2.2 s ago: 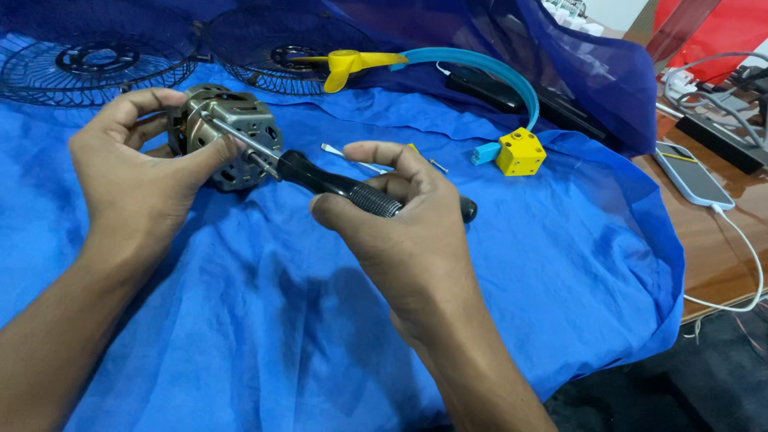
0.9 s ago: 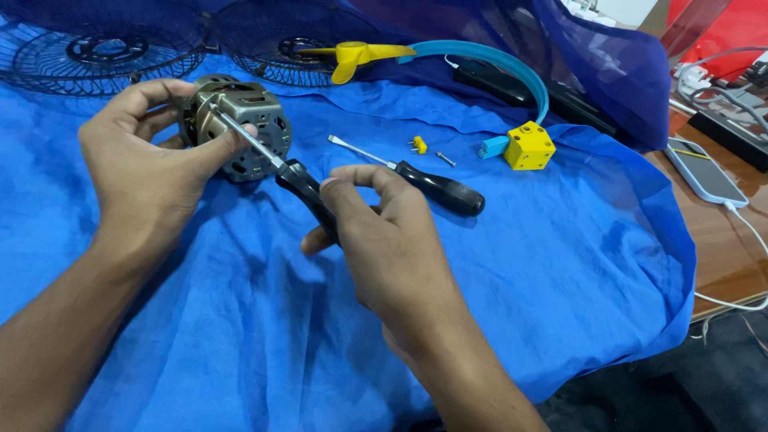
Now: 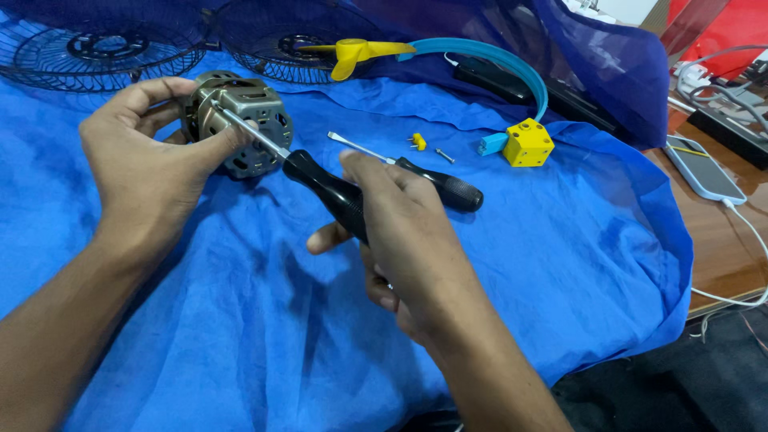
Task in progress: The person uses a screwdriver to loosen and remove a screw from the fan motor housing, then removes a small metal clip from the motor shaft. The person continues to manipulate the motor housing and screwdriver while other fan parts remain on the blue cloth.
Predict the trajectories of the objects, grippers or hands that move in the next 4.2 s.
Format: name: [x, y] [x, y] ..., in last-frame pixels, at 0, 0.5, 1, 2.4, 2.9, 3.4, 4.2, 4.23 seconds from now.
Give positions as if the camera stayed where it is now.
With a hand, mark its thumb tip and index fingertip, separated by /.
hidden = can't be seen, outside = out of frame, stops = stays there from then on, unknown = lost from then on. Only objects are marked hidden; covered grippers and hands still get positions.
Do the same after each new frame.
large black-handled screwdriver: [312, 175] [312, 178] [320, 176] [342, 149] [329, 147] [322, 170] [314, 167] [315, 167]
left hand: [243, 121]/[205, 88] [244, 122]/[201, 88] [247, 123]/[207, 89] [255, 120]/[202, 80] [250, 126]/[197, 87] [247, 128]/[206, 78] [248, 131]/[177, 59] [248, 131]/[181, 62]
right hand: [344, 164]/[351, 167] [354, 175]/[343, 186] [357, 167]/[346, 181] [355, 170]/[381, 144] [341, 183]/[359, 138] [368, 146]/[337, 198] [350, 171]/[347, 205] [349, 171]/[346, 205]

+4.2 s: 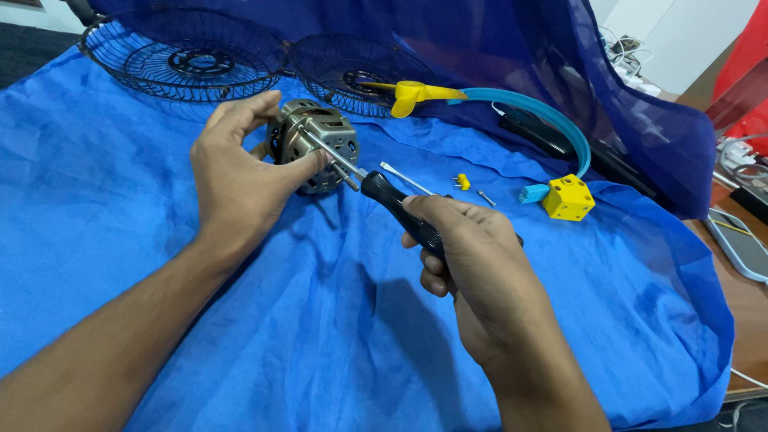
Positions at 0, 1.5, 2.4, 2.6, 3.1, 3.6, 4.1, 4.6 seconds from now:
left hand: [324, 155]/[279, 93] [319, 145]/[285, 117] [321, 149]/[285, 117] [317, 144]/[284, 117] [318, 148]/[283, 121] stops
right hand: [417, 201]/[410, 231] [421, 197]/[405, 220] [411, 200]/[409, 192] [417, 205]/[416, 187] [400, 209]/[413, 191] [387, 222]/[408, 189] [386, 216]/[406, 180] [394, 218]/[423, 185]

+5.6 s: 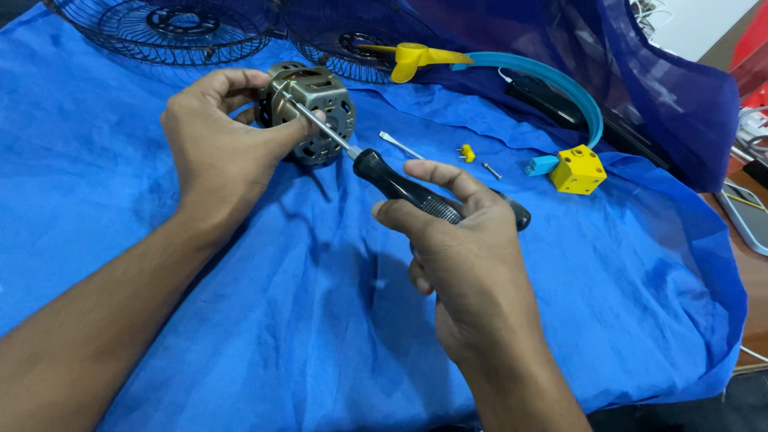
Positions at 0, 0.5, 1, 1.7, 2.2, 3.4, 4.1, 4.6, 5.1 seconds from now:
left hand: [310, 112]/[267, 83] [307, 107]/[264, 80] [308, 108]/[266, 80] [307, 106]/[265, 81] [309, 110]/[267, 85] [313, 119]/[250, 68] [314, 117]/[254, 83] [307, 114]/[259, 101] [306, 117]/[262, 117]
right hand: [377, 197]/[409, 166] [378, 200]/[409, 167] [394, 180]/[400, 177] [410, 178]/[420, 163] [415, 177]/[416, 164] [393, 193]/[413, 169] [418, 175]/[413, 168] [407, 183]/[414, 177] [383, 192]/[417, 155]

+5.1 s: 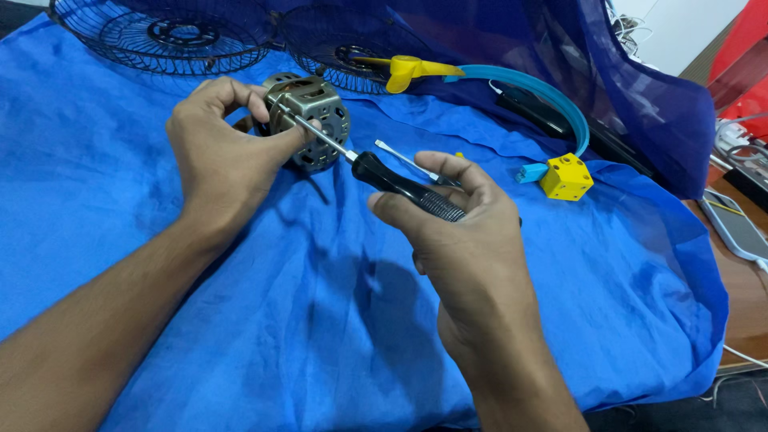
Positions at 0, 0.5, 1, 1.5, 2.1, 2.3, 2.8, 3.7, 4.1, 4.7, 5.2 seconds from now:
right hand: [378, 195]/[409, 161] [383, 201]/[419, 164] [394, 181]/[404, 180] [393, 197]/[422, 169] [384, 194]/[422, 161] [410, 171]/[403, 181] [404, 176]/[408, 177] [382, 193]/[404, 168] [404, 184]/[402, 181] [393, 185]/[416, 167] [409, 183]/[423, 170]

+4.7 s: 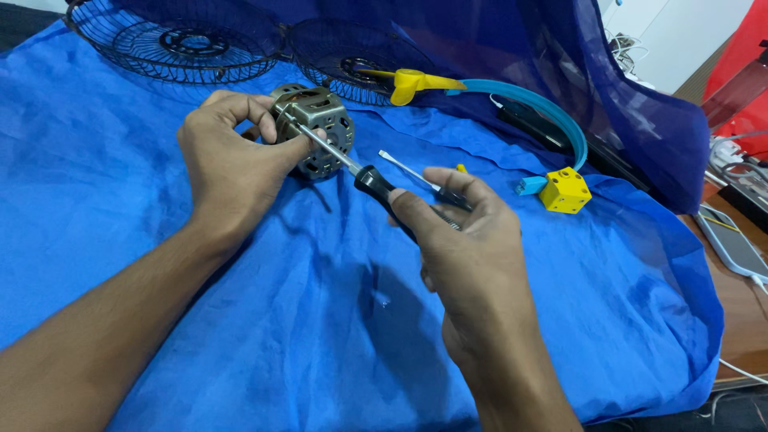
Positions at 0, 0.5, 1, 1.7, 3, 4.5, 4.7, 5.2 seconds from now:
metal fan motor: [310, 131] [310, 131] [307, 130] [310, 130] [309, 131] [296, 127] [300, 128] [319, 143]
large black-handled screwdriver: [380, 188] [384, 186] [379, 193] [379, 192] [374, 209] [435, 246] stops
silver motor housing screw: [294, 121] [294, 121] [294, 121] [294, 121] [294, 121] [298, 130] [304, 123] [315, 129]
left hand: [309, 137]/[270, 147] [311, 138]/[269, 149] [311, 136]/[269, 147] [310, 137]/[272, 146] [305, 141]/[271, 147] [314, 145]/[281, 111] [305, 149]/[288, 107] [292, 119]/[279, 99]
right hand: [398, 197]/[420, 179] [413, 194]/[427, 182] [408, 195]/[405, 193] [386, 214]/[413, 185] [388, 196]/[385, 205] [304, 138]/[306, 116] [316, 140]/[315, 123] [335, 138]/[331, 127]

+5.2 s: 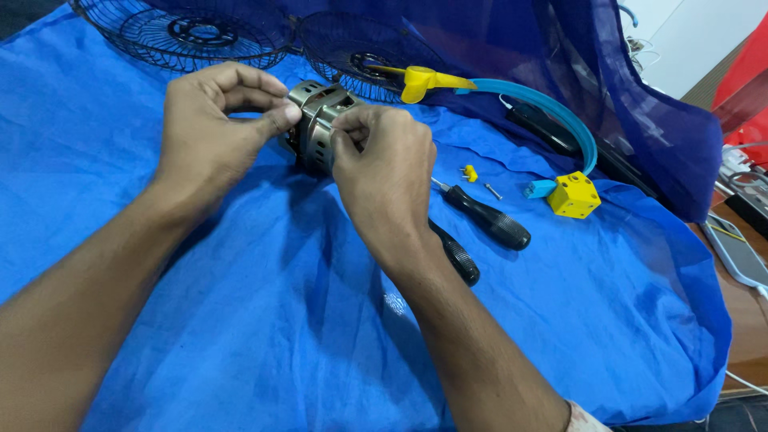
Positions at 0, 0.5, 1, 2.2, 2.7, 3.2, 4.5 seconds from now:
silver motor housing screw: [322, 121] [315, 109] [322, 104] [326, 107] [333, 108] [336, 109] [329, 108]
left hand: [298, 110]/[286, 89] [296, 93]/[285, 80] [298, 91]/[290, 78] [309, 107]/[319, 97] [313, 108]/[323, 102] [321, 113]/[327, 95] [315, 119]/[318, 97]
right hand: [341, 131]/[338, 119] [325, 119]/[327, 113] [334, 111]/[333, 104] [337, 106]/[341, 94] [346, 96]/[346, 118] [350, 86]/[348, 113] [351, 98]/[349, 110]

